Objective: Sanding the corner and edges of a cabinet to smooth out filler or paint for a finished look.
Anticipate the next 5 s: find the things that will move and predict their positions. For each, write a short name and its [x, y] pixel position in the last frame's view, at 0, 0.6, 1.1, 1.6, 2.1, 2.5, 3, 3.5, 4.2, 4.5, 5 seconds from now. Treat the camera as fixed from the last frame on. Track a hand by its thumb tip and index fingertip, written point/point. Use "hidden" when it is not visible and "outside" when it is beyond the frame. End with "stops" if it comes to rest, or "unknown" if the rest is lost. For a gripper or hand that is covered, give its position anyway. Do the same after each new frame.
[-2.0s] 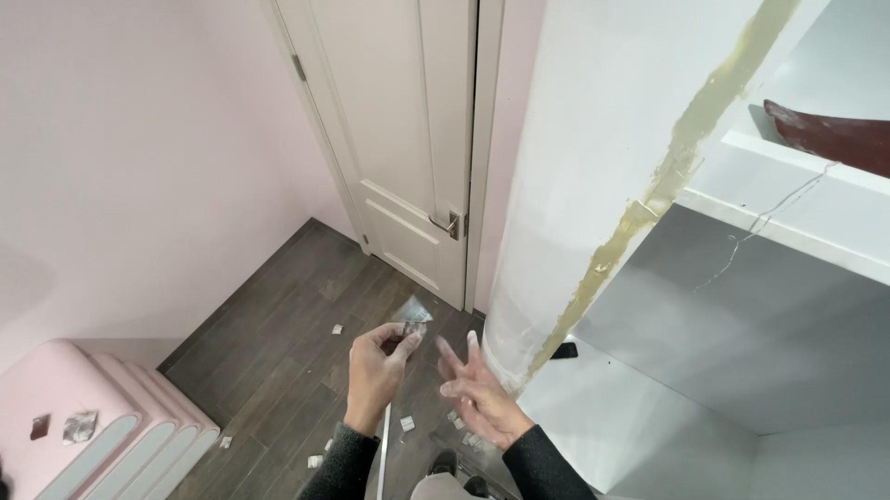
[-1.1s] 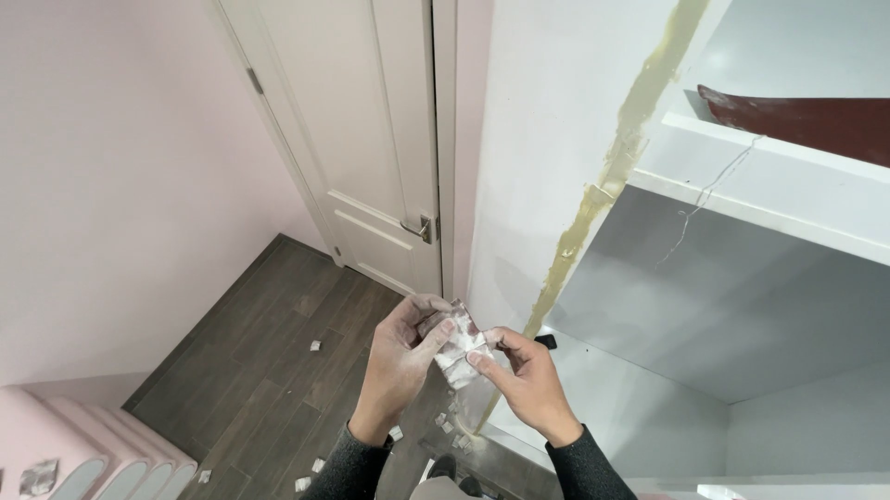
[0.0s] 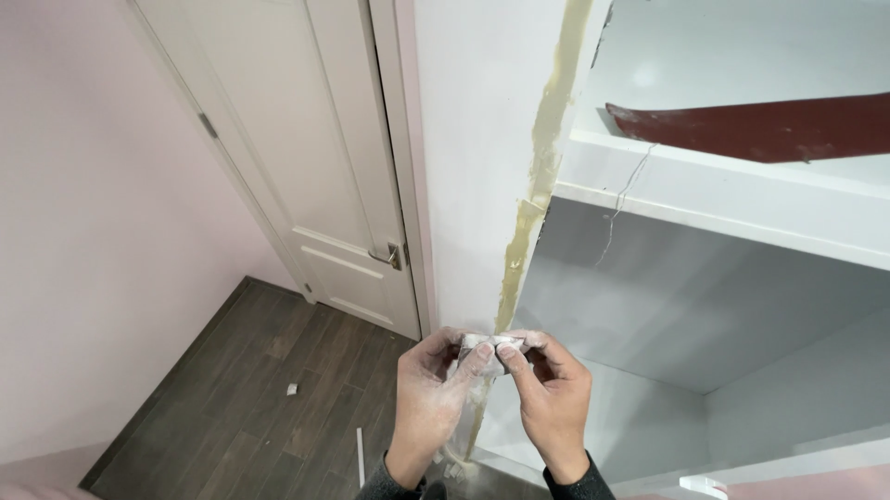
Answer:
small folded dusty sandpaper piece: [489, 351] [502, 281] [524, 114] [561, 40] [555, 113] [546, 145] [538, 183] [558, 138] [535, 189] [547, 131] [531, 194]
left hand: [491, 345]/[488, 350] [507, 268]/[524, 273] [547, 108]/[550, 83] [580, 14]/[570, 11] [586, 83]/[576, 94] [580, 121]/[568, 133] [559, 172]/[553, 169] [576, 126]/[568, 130] [561, 172]/[554, 174] [576, 107]/[570, 116] [560, 177]/[551, 173]
right hand: [504, 348]/[501, 343] [526, 294]/[520, 299] outside outside outside outside outside outside outside outside/[841, 3] outside/[836, 7]

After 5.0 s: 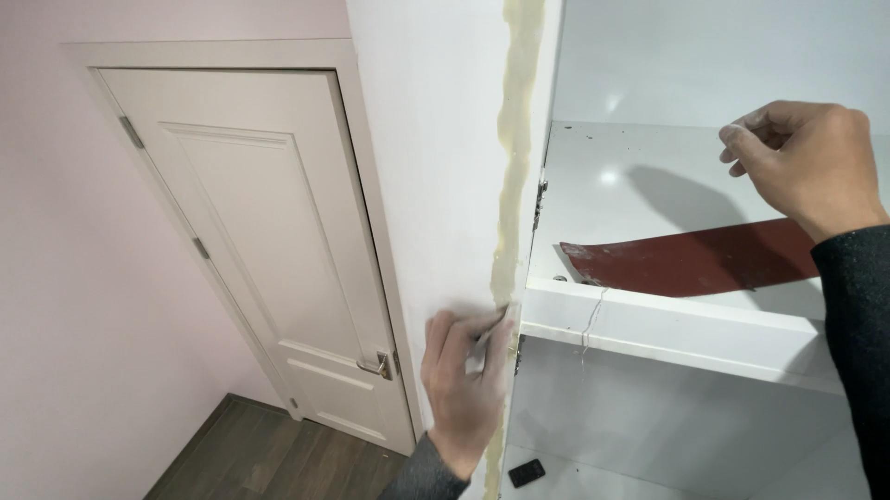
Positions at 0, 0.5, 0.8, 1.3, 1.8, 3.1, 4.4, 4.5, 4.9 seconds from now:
small folded dusty sandpaper piece: [488, 336] [488, 354] [490, 304] [489, 348] [491, 353] [492, 318] [495, 291] [498, 269] [494, 272]
left hand: [514, 318]/[505, 315] [509, 339]/[501, 341] [516, 281]/[502, 293] [514, 326]/[506, 331] [514, 332]/[502, 342] [508, 304]/[501, 308] [513, 270]/[506, 278] [519, 245]/[513, 250] [515, 246]/[504, 258]
right hand: [731, 130]/[729, 156] [726, 132]/[724, 157] [727, 136]/[726, 163] [725, 137]/[722, 162] [722, 138]/[723, 162] [723, 143]/[719, 167] [721, 148]/[717, 171] stops

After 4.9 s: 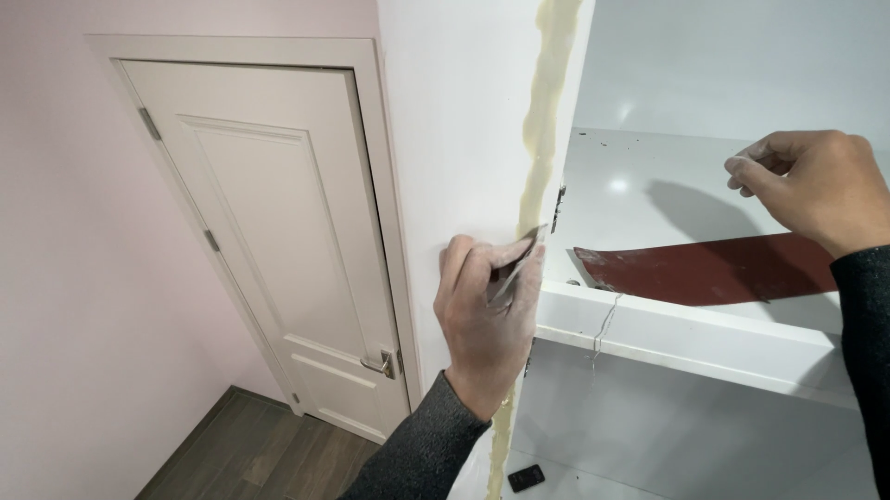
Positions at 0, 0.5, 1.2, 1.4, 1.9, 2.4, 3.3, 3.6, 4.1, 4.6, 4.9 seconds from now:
small folded dusty sandpaper piece: [513, 269] [499, 315] [499, 280] [494, 309] [490, 251] [490, 272] [486, 315] [491, 250] [494, 274] [489, 324] [487, 265]
left hand: [535, 244]/[524, 256] [519, 298]/[512, 305] [522, 256]/[516, 270] [520, 283]/[512, 296] [510, 225]/[499, 242] [517, 247]/[506, 264] [506, 290]/[501, 305] [512, 225]/[501, 240] [513, 251]/[501, 269] [509, 302]/[500, 319] [506, 241]/[493, 258]
right hand: [740, 160]/[734, 182] [738, 160]/[735, 183] [730, 164]/[731, 188] [731, 162]/[731, 184] [730, 166]/[730, 188] [728, 169]/[727, 191] [724, 172]/[726, 192] [724, 173]/[726, 195] [717, 179]/[722, 198] stops

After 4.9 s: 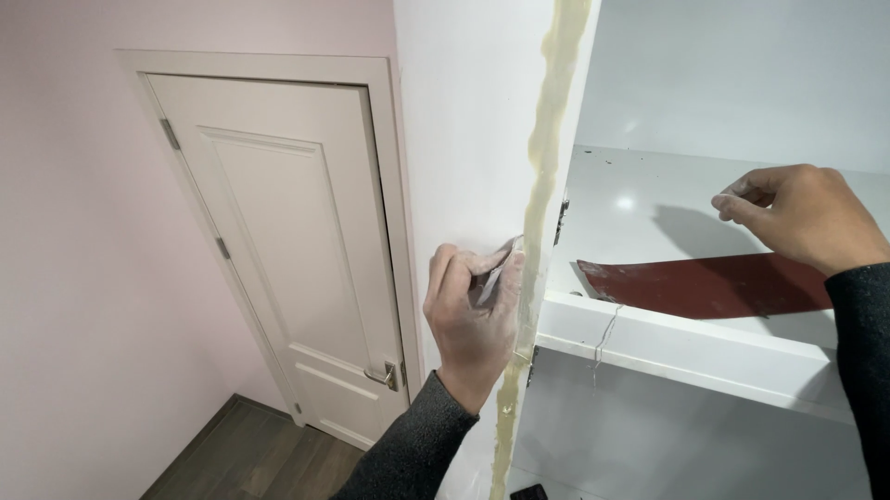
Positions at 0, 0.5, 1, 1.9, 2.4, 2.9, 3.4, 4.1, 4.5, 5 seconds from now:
small folded dusty sandpaper piece: [495, 276] [489, 288] [494, 330] [493, 362] [498, 358] [498, 331] [497, 315] [497, 373] [504, 363] [501, 334]
left hand: [514, 254]/[501, 269] [509, 265]/[498, 286] [517, 310]/[511, 326] [515, 346]/[506, 358] [518, 339]/[509, 347] [521, 312]/[513, 322] [519, 294]/[513, 300] [515, 352]/[510, 360] [521, 345]/[514, 353] [522, 309]/[511, 327]
right hand: [720, 201]/[724, 221] [718, 204]/[724, 224] [717, 205]/[720, 224] [715, 208]/[717, 226] [713, 211]/[715, 228] [715, 210]/[713, 225] [714, 219]/[711, 229] [711, 222]/[708, 235] stops

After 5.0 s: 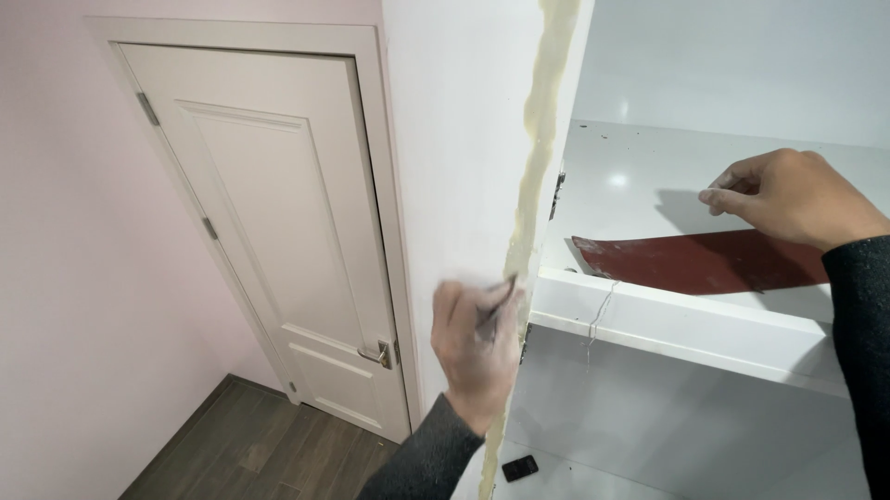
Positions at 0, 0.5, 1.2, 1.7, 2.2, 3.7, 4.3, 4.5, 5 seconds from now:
small folded dusty sandpaper piece: [498, 310] [513, 268] [497, 287] [496, 279] [491, 336] [478, 307] [483, 321] [483, 308] [483, 306]
left hand: [519, 284]/[508, 302] [528, 249]/[517, 263] [518, 264]/[504, 277] [514, 260]/[504, 271] [508, 320]/[501, 334] [498, 294]/[494, 298] [499, 301]/[503, 299] [504, 287]/[501, 293] [507, 285]/[498, 307]

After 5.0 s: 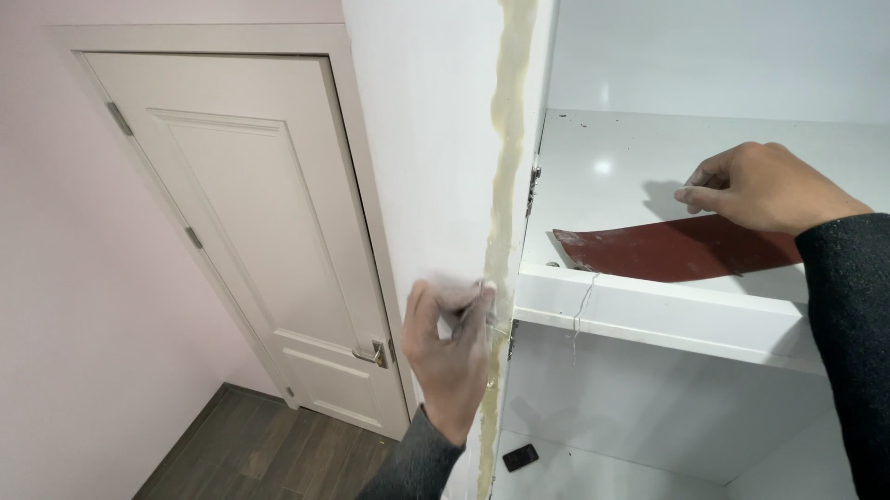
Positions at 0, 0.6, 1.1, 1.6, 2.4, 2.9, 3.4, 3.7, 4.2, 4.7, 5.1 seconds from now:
small folded dusty sandpaper piece: [464, 308] [454, 330] [469, 299] [470, 347] [470, 348] [473, 353] [468, 325] [476, 349] [473, 336] [470, 293] [471, 279]
left hand: [488, 286]/[479, 309] [479, 306]/[473, 328] [488, 280]/[480, 302] [490, 328]/[480, 348] [495, 326]/[484, 343] [495, 330]/[483, 350] [495, 299]/[484, 317] [500, 330]/[490, 341] [502, 305]/[491, 324] [498, 263]/[484, 285] [494, 251]/[480, 277]
right hand: [681, 195]/[690, 207] [680, 195]/[689, 209] [678, 200]/[691, 219] [676, 198]/[690, 217] [679, 201]/[691, 221] stops

